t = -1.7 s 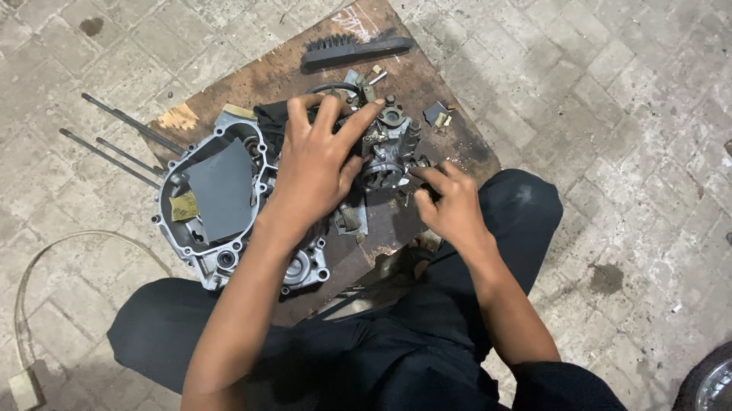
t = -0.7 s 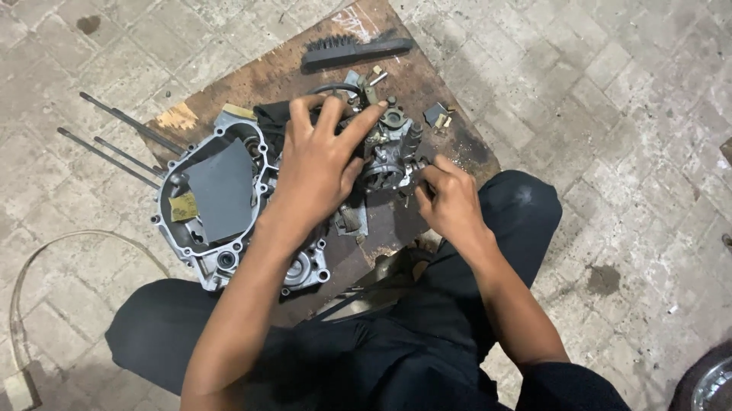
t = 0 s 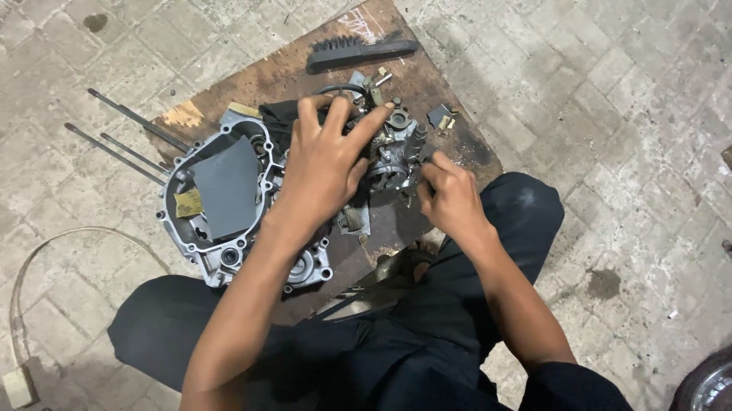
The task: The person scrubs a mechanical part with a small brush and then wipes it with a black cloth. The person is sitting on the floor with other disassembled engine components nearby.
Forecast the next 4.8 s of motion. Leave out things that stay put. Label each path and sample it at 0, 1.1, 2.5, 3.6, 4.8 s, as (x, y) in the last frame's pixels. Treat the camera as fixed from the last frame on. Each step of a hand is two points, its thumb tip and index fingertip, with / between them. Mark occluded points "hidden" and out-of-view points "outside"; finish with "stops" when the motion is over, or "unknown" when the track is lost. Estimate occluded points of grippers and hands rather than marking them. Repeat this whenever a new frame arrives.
left hand: (358, 159)/(387, 112) (357, 158)/(386, 114) (356, 159)/(386, 106) (354, 146)/(380, 90) (355, 145)/(383, 88)
right hand: (426, 178)/(428, 189) (419, 178)/(419, 178) (419, 186)/(415, 182) (417, 177)/(414, 173) (418, 173)/(413, 169)

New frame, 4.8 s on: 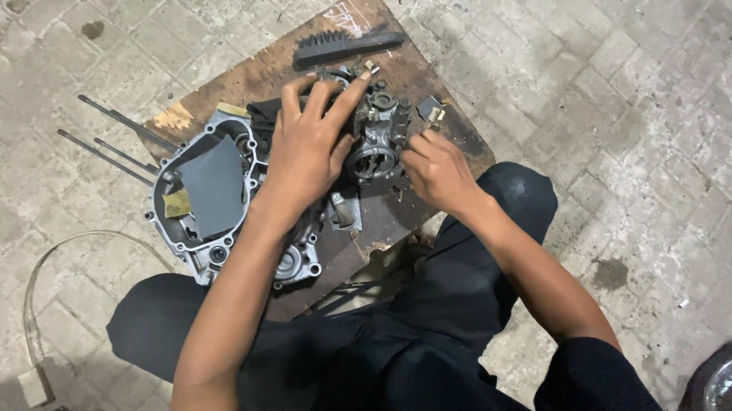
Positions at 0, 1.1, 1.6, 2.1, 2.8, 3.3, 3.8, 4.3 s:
left hand: (343, 137)/(366, 77) (346, 138)/(367, 79) (344, 139)/(366, 80) (344, 139)/(368, 77) (341, 138)/(366, 77) (349, 138)/(367, 74) (354, 159)/(359, 105) (345, 163)/(356, 109)
right hand: (411, 164)/(405, 159) (401, 192)/(403, 167) (395, 187)/(397, 170) (395, 188)/(397, 171) (400, 186)/(400, 177) (396, 188)/(396, 182) (404, 192)/(402, 176) (401, 188)/(392, 182)

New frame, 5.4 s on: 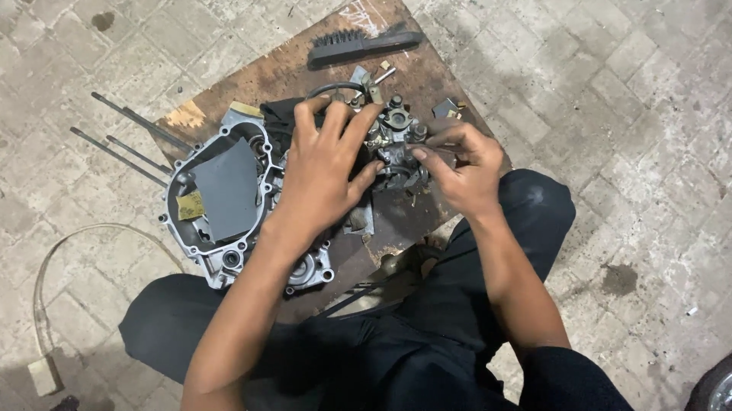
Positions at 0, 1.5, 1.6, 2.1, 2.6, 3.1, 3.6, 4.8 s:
right hand: (415, 149)/(431, 147) (420, 151)/(426, 151) (422, 149)/(427, 150) (429, 144)/(434, 143) (426, 149)/(438, 148) (428, 146)/(444, 144) (424, 152)/(442, 151) (423, 154)/(441, 152)

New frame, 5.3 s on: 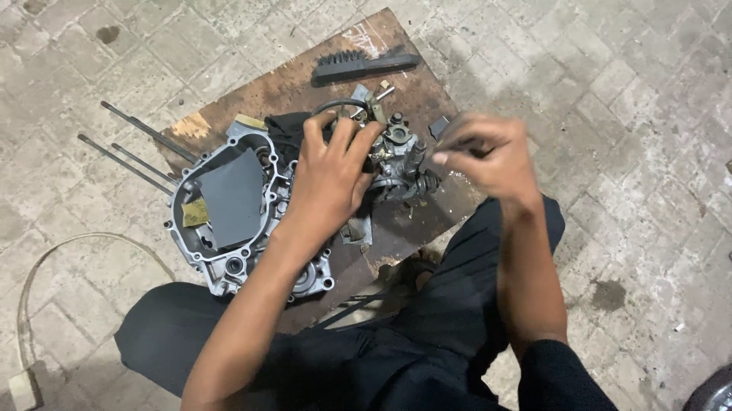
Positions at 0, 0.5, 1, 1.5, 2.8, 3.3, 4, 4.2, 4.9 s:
left hand: (364, 172)/(380, 125) (368, 166)/(384, 109) (378, 160)/(384, 101) (385, 161)/(385, 109) (379, 169)/(382, 117) (376, 168)/(380, 121) stops
right hand: (437, 156)/(445, 152) (420, 154)/(430, 153) (430, 144)/(437, 142) (432, 148)/(436, 140) (421, 134)/(433, 146) (422, 141)/(434, 149) (420, 135)/(429, 153) (418, 141)/(430, 160) (425, 137)/(435, 149)

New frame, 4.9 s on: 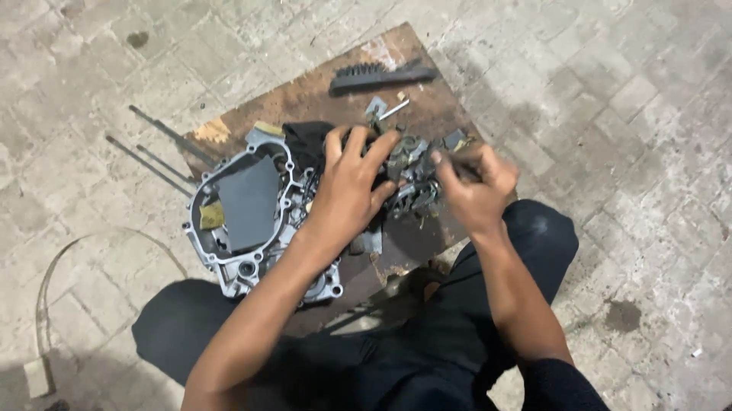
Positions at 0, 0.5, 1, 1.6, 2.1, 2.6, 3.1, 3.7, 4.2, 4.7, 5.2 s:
grey metal carburetor: (408, 169) (407, 168) (411, 167) (424, 171) (428, 176) (421, 186) (421, 181) (420, 174) (417, 169) stops
left hand: (390, 182)/(396, 138) (390, 183)/(397, 137) (400, 183)/(389, 145) (421, 169)/(425, 125) (426, 174)/(441, 129) (422, 157)/(442, 110) (430, 165)/(444, 118) (431, 194)/(427, 143) (425, 196)/(424, 148) (417, 197)/(425, 149) (417, 197)/(423, 151)
right hand: (443, 150)/(453, 162) (433, 153)/(444, 174) (471, 132)/(471, 132) (462, 147)/(456, 148) (465, 149)/(462, 151) (464, 164)/(461, 163) (453, 162)/(453, 163) (442, 176)/(445, 170) (437, 157)/(451, 169) (447, 149)/(462, 168) (438, 157)/(446, 171)

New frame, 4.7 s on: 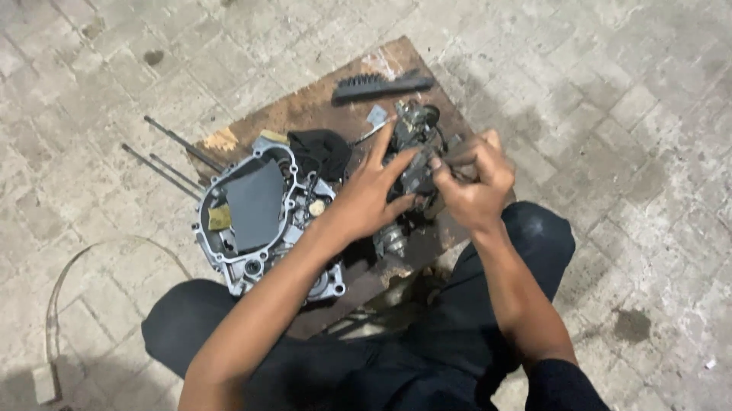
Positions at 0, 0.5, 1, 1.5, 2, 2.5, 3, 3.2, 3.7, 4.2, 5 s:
small dark piece of sandpaper: (431, 158) (425, 162) (424, 166) (429, 164) (427, 166) (423, 170) (419, 168) (419, 166) (431, 178) (432, 174) (426, 182)
right hand: (438, 149)/(453, 167) (430, 157)/(439, 171) (424, 165)/(440, 174) (432, 161)/(444, 172) (428, 162)/(440, 171) (424, 165)/(438, 176) (421, 165)/(433, 172) (420, 164)/(433, 172) (433, 183)/(442, 181) (441, 177)/(445, 183) (433, 182)/(436, 196)

